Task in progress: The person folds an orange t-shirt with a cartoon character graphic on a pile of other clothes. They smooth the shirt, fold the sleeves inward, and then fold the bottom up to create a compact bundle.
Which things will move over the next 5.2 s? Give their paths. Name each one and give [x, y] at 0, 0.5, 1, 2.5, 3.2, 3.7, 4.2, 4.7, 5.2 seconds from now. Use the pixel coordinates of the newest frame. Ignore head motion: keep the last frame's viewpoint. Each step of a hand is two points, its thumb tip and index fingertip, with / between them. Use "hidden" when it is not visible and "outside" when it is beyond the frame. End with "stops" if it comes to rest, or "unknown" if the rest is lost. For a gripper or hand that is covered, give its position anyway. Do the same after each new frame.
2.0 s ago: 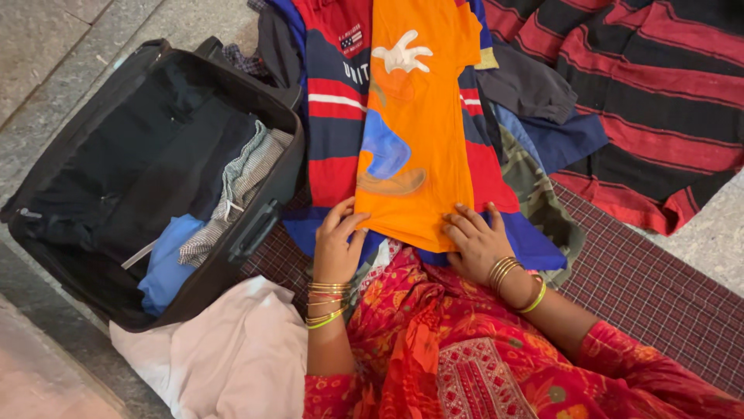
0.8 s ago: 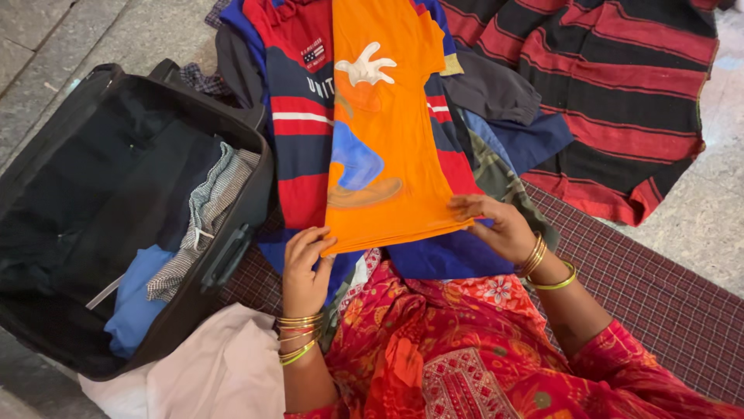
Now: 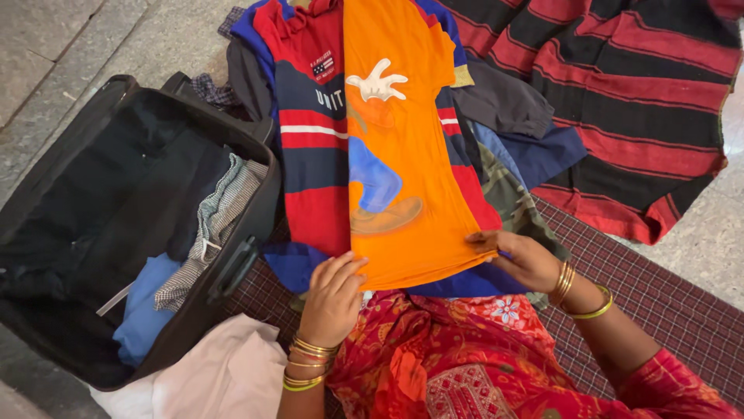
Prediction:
left hand: [357, 290]/[361, 278] [360, 257]/[350, 245] [360, 251]/[342, 242] [362, 261]/[352, 239] [359, 257]/[355, 243] [356, 262]/[354, 250] [360, 260]/[357, 248] [357, 242]/[335, 232] [357, 239]/[356, 230]
right hand: [489, 259]/[479, 249] [478, 239]/[472, 229] [478, 241]/[486, 232] [473, 244]/[472, 225] [477, 242]/[472, 227] [482, 245]/[474, 232] [486, 244]/[481, 233] [479, 224]/[489, 214] [473, 220]/[473, 215]

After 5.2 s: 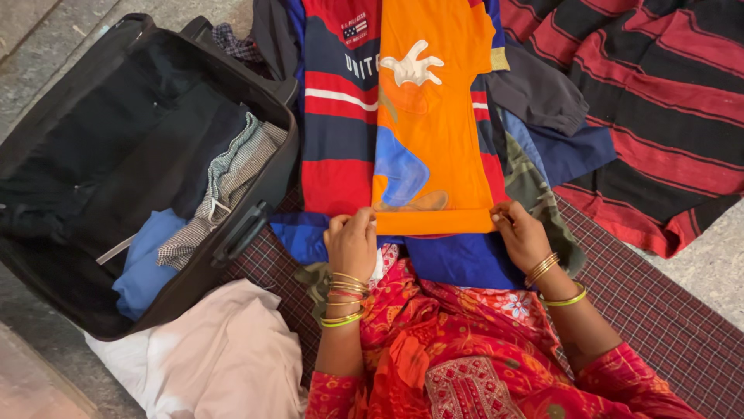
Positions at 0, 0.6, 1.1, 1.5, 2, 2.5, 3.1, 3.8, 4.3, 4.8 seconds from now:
left hand: [374, 223]/[374, 214] [377, 241]/[373, 216] [380, 237]/[371, 214] [380, 235]/[373, 212] [377, 232]/[372, 217] [380, 245]/[380, 227] [377, 241]/[363, 228] [381, 225]/[379, 219] [385, 249]/[376, 221] [381, 247]/[375, 219]
right hand: [496, 217]/[496, 211] [488, 237]/[496, 217] [490, 239]/[493, 215] [490, 234]/[492, 213] [496, 230]/[497, 214] [509, 241]/[504, 224] [504, 233]/[510, 221] [503, 228]/[497, 224] [489, 251]/[495, 223] [489, 245]/[496, 220]

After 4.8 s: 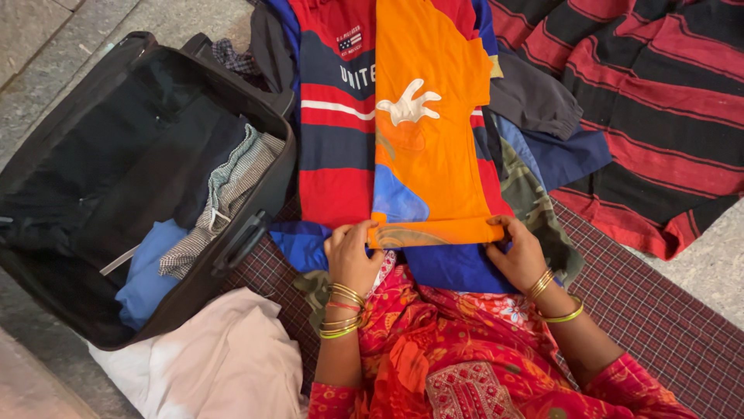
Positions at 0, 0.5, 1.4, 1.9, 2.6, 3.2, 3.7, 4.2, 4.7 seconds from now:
left hand: [380, 249]/[374, 222] [382, 247]/[375, 224] [380, 248]/[377, 234] [377, 248]/[374, 233] [375, 249]/[367, 237] [373, 253]/[365, 240] [376, 251]/[367, 239] [376, 251]/[361, 234] [375, 226]/[365, 215]
right hand: [487, 246]/[493, 221] [485, 242]/[493, 221] [504, 248]/[497, 231] [506, 252]/[499, 238] [492, 250]/[485, 231] [490, 257]/[483, 236] [492, 249]/[490, 233] [493, 247]/[491, 233] [494, 227]/[503, 218]

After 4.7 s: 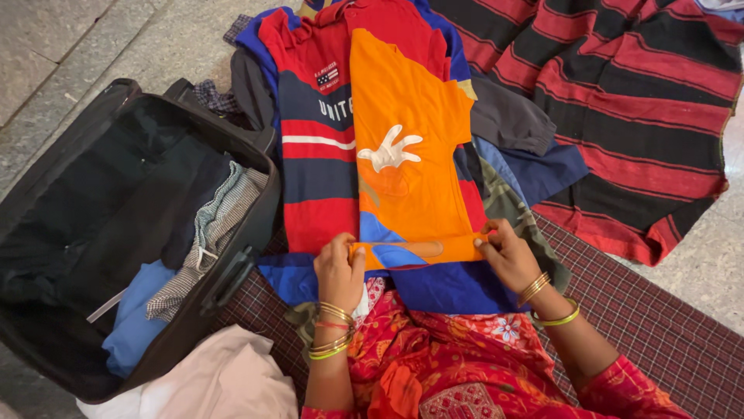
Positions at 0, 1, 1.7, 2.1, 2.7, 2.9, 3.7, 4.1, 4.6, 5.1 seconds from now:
left hand: [362, 249]/[352, 239] [369, 270]/[366, 243] [371, 270]/[365, 244] [369, 270]/[365, 242] [369, 270]/[364, 244] [369, 270]/[365, 244] [368, 269]/[366, 247] [371, 267]/[367, 247] [371, 266]/[365, 253] [370, 262]/[351, 245]
right hand: [479, 242]/[487, 232] [474, 264]/[476, 236] [475, 262]/[478, 235] [476, 260]/[477, 235] [476, 258]/[479, 239] [476, 259]/[478, 238] [475, 258]/[475, 235] [488, 254]/[477, 232] [485, 259]/[479, 239] [485, 252]/[476, 241]

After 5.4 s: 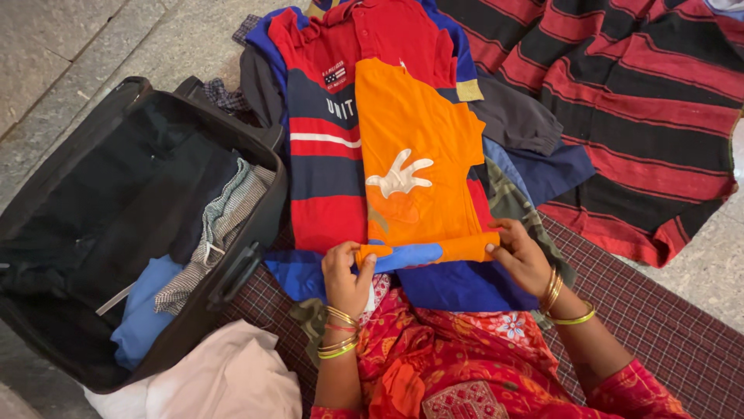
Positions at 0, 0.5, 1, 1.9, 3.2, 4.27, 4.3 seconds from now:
left hand: [373, 256]/[357, 245] [378, 252]/[370, 242] [378, 265]/[369, 236] [372, 253]/[365, 234] [379, 258]/[363, 236] [380, 230]/[368, 229] [380, 229]/[368, 227]
right hand: [490, 247]/[489, 225] [487, 247]/[484, 241] [474, 260]/[478, 231] [495, 241]/[490, 221] [497, 255]/[496, 245] [497, 217]/[499, 213] [497, 217]/[499, 212]

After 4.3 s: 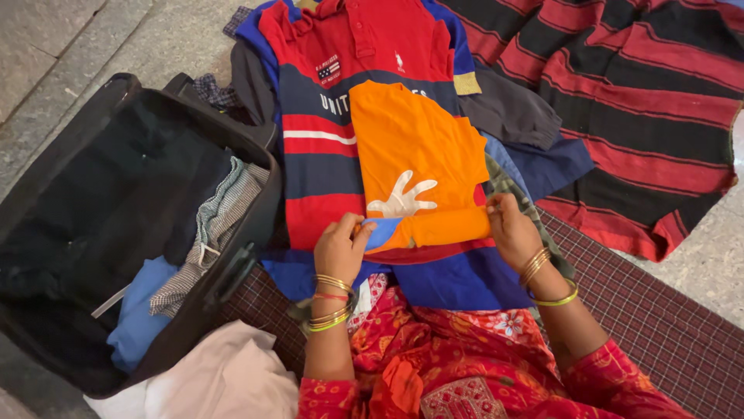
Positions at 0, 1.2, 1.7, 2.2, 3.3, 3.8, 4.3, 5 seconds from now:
orange t-shirt with cartoon graphic: [416, 169] [413, 173] [411, 171] [415, 171] [414, 192] stops
left hand: [373, 225]/[361, 223] [368, 252]/[357, 226] [362, 254]/[365, 227] [375, 249]/[364, 223] [368, 269]/[351, 242] [361, 239]/[349, 229] [359, 231]/[341, 225] [428, 250]/[421, 216]
right hand: [491, 210]/[493, 205] [479, 223]/[477, 212] [472, 236]/[477, 217] [475, 239]/[470, 217] [483, 245]/[473, 228] [478, 223]/[473, 222] [474, 213]/[479, 207] [431, 240]/[446, 199]

